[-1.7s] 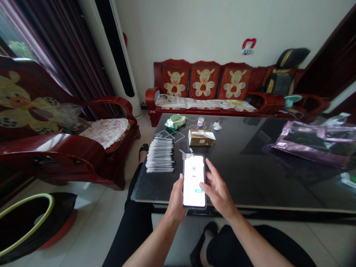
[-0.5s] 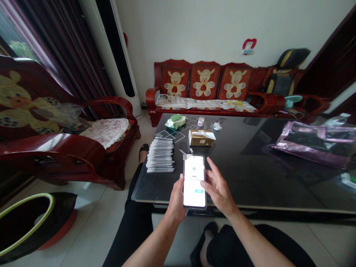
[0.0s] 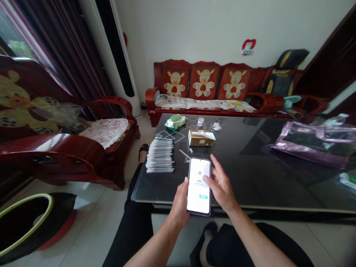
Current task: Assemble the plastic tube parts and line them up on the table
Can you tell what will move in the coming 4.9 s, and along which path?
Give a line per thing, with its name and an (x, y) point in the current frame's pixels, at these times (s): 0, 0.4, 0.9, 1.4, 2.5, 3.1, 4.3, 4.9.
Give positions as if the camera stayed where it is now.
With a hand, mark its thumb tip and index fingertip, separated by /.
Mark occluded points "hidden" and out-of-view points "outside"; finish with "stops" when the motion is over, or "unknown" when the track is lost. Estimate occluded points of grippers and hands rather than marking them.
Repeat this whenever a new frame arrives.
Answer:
smartphone: (199, 186) (199, 187) (195, 182) (193, 181) (194, 180) stops
right hand: (206, 175)/(212, 156) (207, 175)/(213, 156) (201, 183)/(208, 159) (201, 186)/(205, 161) (199, 186)/(205, 161) (198, 185)/(208, 160) (203, 179)/(209, 160) (199, 182)/(209, 161)

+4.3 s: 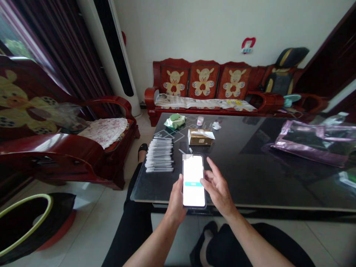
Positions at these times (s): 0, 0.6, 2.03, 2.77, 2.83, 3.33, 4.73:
right hand: (203, 178)/(208, 159) (198, 182)/(209, 160) stops

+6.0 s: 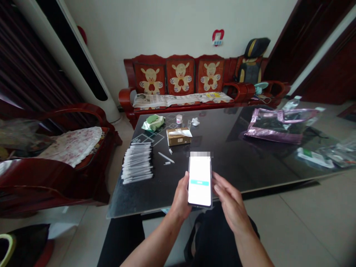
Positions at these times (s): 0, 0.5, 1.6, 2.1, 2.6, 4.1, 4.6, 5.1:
smartphone: (200, 180) (195, 185) (188, 191) (191, 194) (188, 187) (196, 192) (199, 195) (196, 192)
left hand: (189, 172)/(200, 176) (185, 176)/(196, 181) (177, 182)/(188, 185) (181, 184)/(192, 188) (179, 179)/(189, 182) (186, 182)/(196, 186) (188, 183)/(197, 189) (185, 181)/(195, 185)
right hand: (216, 185)/(213, 173) (206, 185)/(206, 174) (198, 182)/(200, 172) (201, 180)/(201, 172) (194, 188)/(201, 169) (208, 185)/(213, 171) (212, 181)/(215, 171) (202, 185)/(213, 168)

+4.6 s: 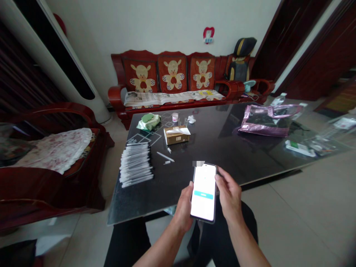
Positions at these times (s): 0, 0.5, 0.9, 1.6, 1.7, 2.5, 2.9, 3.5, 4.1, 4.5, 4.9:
smartphone: (204, 192) (201, 189) (197, 184) (195, 180) stops
left hand: (192, 181)/(201, 186) (189, 180)/(199, 182) (187, 176)/(198, 178) (185, 174)/(194, 175) stops
right hand: (216, 177)/(217, 167) (207, 182)/(216, 165) (209, 187)/(214, 167) (204, 198)/(209, 168) (203, 198)/(209, 168) (207, 192)/(210, 168) (203, 196)/(209, 168) (203, 196)/(209, 168) (211, 189)/(212, 168) stops

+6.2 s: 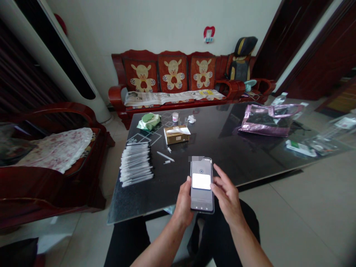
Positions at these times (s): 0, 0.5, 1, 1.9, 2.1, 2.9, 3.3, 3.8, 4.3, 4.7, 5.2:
smartphone: (202, 185) (202, 185) (202, 185) (202, 185) (202, 185) (199, 180) (197, 177) (197, 178) (197, 179) (198, 181) (200, 182)
left hand: (190, 177)/(199, 179) (190, 177)/(199, 179) (190, 177)/(199, 179) (190, 178)/(199, 179) (189, 177)/(199, 179) (188, 173)/(198, 174) (186, 172)/(196, 172) (186, 172)/(196, 173) (185, 173)/(195, 172) (186, 174)/(197, 175) (189, 175)/(199, 176)
right hand: (213, 183)/(215, 166) (213, 183)/(215, 166) (213, 183)/(215, 166) (212, 183)/(215, 166) (212, 183)/(215, 166) (210, 189)/(213, 165) (209, 193)/(212, 167) (210, 192)/(212, 165) (211, 193)/(212, 165) (213, 189)/(215, 165) (215, 186)/(215, 166)

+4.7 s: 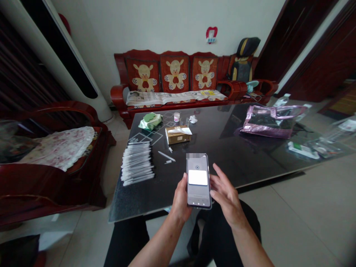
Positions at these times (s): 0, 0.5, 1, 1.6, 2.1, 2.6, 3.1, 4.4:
right hand: (213, 189)/(215, 166) (215, 186)/(216, 166) (215, 184)/(217, 166) (212, 184)/(216, 166) (213, 184)/(216, 166) (211, 184)/(216, 166) (214, 182)/(216, 167) (216, 180)/(216, 167)

